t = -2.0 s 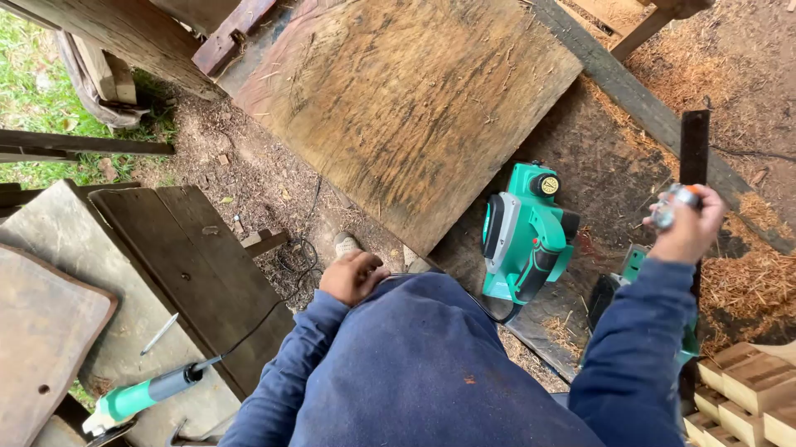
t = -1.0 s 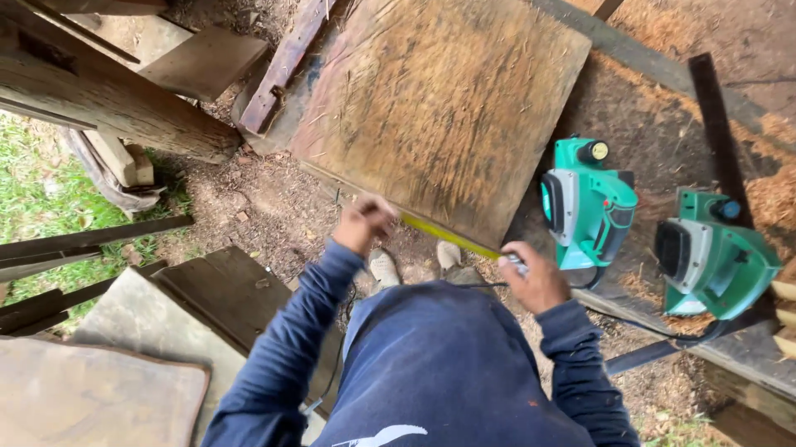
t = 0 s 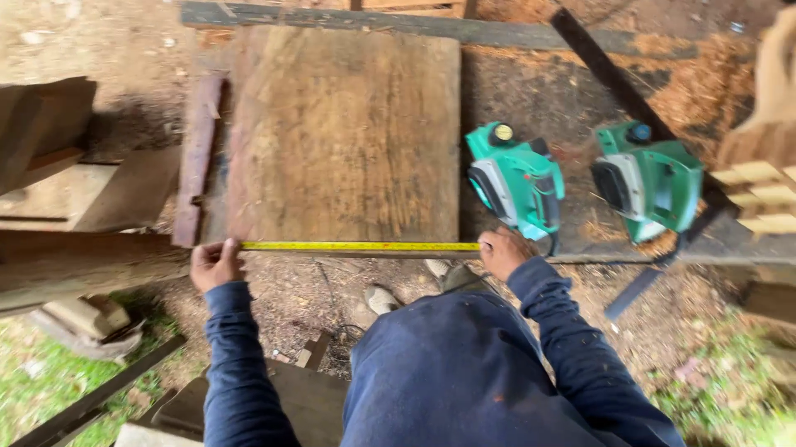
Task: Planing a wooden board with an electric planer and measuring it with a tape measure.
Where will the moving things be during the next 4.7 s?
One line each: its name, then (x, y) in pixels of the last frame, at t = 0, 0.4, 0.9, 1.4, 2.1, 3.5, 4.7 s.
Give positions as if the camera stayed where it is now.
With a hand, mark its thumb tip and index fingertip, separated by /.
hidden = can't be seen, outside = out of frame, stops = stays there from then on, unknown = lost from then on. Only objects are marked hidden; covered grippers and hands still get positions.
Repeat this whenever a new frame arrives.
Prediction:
left hand: (231, 239)/(225, 247) (232, 237)/(227, 245) (230, 232)/(225, 241) (230, 233)/(225, 243) (230, 232)/(226, 240) (342, 247)/(340, 250) (351, 252)/(348, 257)

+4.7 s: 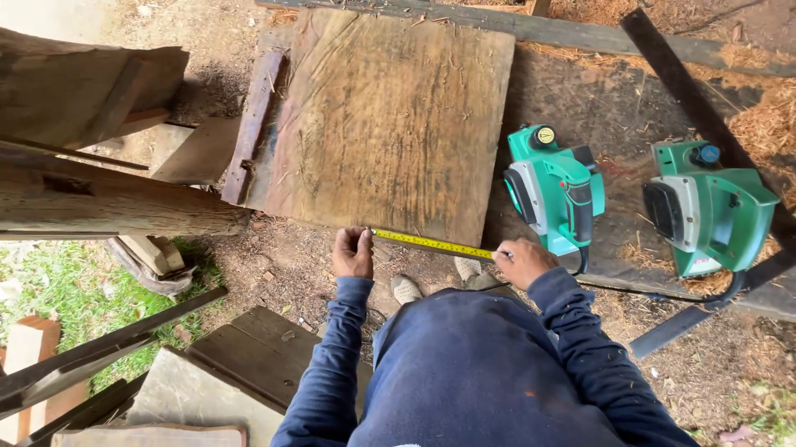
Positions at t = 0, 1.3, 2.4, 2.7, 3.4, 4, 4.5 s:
silver and orange tape measure: (506, 256) (617, 182) (655, 147) stops
square wooden board: (392, 128) (392, 128) (392, 128) (392, 128) (392, 128) (401, 157) (401, 118)
left hand: (368, 231)/(365, 236) (468, 321)/(452, 318) (439, 296)/(434, 300) (434, 282)/(425, 287) (435, 282)/(427, 290) (349, 266)/(322, 270) (290, 169)/(272, 153)
right hand: (496, 255)/(501, 258) (606, 167)/(613, 159) (462, 280)/(457, 283) (453, 274)/(453, 270) (449, 275)/(453, 271) (492, 269)/(504, 264) (502, 235)/(523, 228)

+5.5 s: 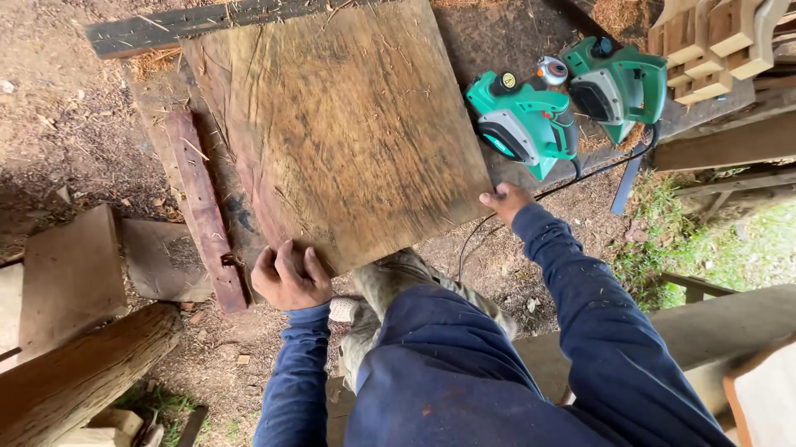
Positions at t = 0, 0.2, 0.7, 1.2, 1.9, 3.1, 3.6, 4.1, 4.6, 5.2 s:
silver and orange tape measure: (552, 71) (552, 71) (552, 71) (552, 71) (552, 71) (552, 71) (552, 71) (552, 71) (552, 71) (550, 37)
square wooden board: (342, 130) (344, 138) (363, 136) (359, 148) (396, 106) outside outside (281, 136) (324, 139) (334, 152)
left hand: (308, 250)/(285, 243) (310, 252)/(287, 245) (321, 274)/(288, 270) (304, 291)/(294, 289) (273, 249)/(246, 236) outside unknown
right hand: (481, 196)/(495, 192) (479, 197)/(494, 194) (481, 199)/(495, 200) (495, 203)/(493, 207) (588, 118)/(592, 94) outside outside (494, 186)/(505, 150) (590, 111)/(594, 95) (543, 54)/(544, 30)

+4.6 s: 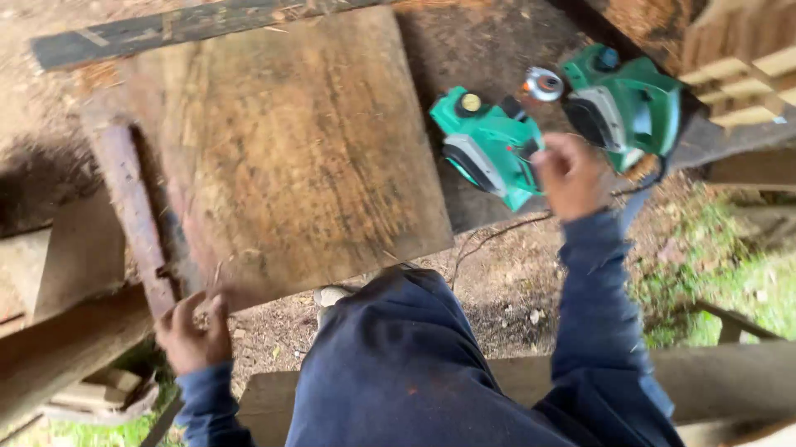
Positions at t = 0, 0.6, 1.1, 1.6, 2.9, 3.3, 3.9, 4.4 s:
silver and orange tape measure: (544, 84) (521, 63) (471, 221) (371, 372) (388, 434) (384, 434) (379, 431) (387, 427)
square wooden board: (286, 155) (294, 179) stops
left hand: (223, 301)/(205, 297) (315, 369)/(297, 365) (378, 373)/(338, 320) (386, 380)/(362, 342) (387, 433)/(365, 426) (384, 430)/(362, 424) (379, 427)/(360, 423) (383, 428)/(367, 417)
right hand: (533, 161)/(538, 144) (517, 78)/(517, 52) (500, 210)/(485, 194) (388, 335)/(381, 324) (201, 75)/(209, 67) (201, 76)/(210, 70) stops

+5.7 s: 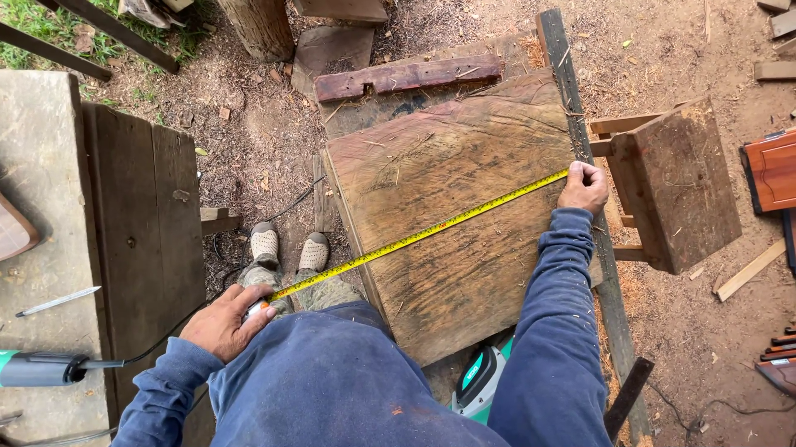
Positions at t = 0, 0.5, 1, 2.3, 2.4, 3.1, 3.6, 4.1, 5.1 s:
silver and orange tape measure: (255, 310) (279, 329) (321, 314) (327, 284) (330, 256) (65, 304) (84, 307) (96, 289) hidden
square wooden board: (458, 211) (458, 211) (458, 211) (458, 211) (458, 211) (458, 211) (458, 211) (458, 211) (609, 207)
left hand: (271, 311)/(270, 293) (276, 332)/(275, 308) (311, 318)/(312, 293) (336, 288)/(334, 266) (343, 271)/(337, 241) (102, 309)/(54, 300) (116, 311)/(70, 305) (343, 193)/(331, 160) (532, 64)/(540, 48)
right hand: (576, 161)/(578, 168) (570, 166)/(570, 165) (565, 178)/(569, 170) (479, 250)/(515, 235) (455, 273)/(492, 257) (431, 319)/(470, 315) (422, 335)/(475, 344) (420, 345)/(463, 359) (673, 404)/(723, 420)

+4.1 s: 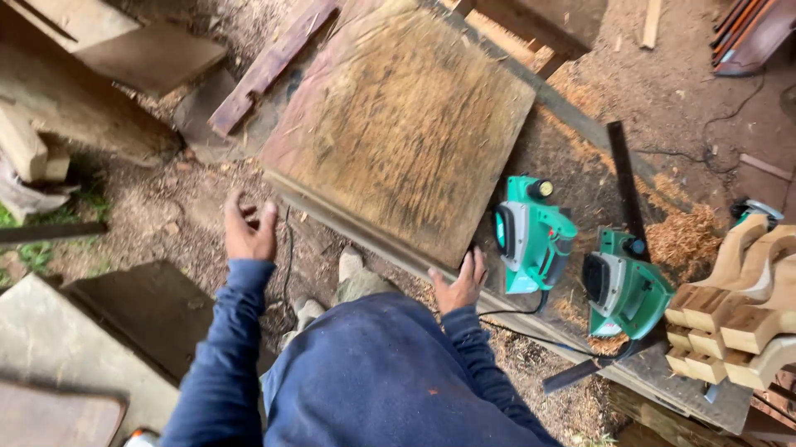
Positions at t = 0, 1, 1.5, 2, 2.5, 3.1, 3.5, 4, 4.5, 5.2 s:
square wooden board: (400, 130) (463, 49) outside (490, 15) (509, 33) (469, 23) (421, 101) (385, 97) (380, 76) (386, 91)
teal electric planer with yellow-topped knob: (532, 236) (532, 236) (532, 236) (532, 236) (532, 236) (532, 236) (532, 236) (532, 236) (532, 236) (523, 203)
left hand: (271, 208)/(239, 191) outside (340, 139)/(339, 142) (303, 225)/(298, 227) (310, 198)/(308, 201) (358, 145)/(356, 147) (299, 142)/(277, 115) (276, 137)/(262, 106) (277, 131)/(264, 107) (388, 266)/(406, 233)
right hand: (432, 271)/(469, 252) (605, 140)/(643, 122) (678, 9)/outside outside/(686, 6) (713, 10)/(723, 16) (601, 49)/(640, 45) (504, 215)/(523, 210) (399, 246)/(431, 231) (426, 214)/(448, 210) (501, 233)/(505, 224)

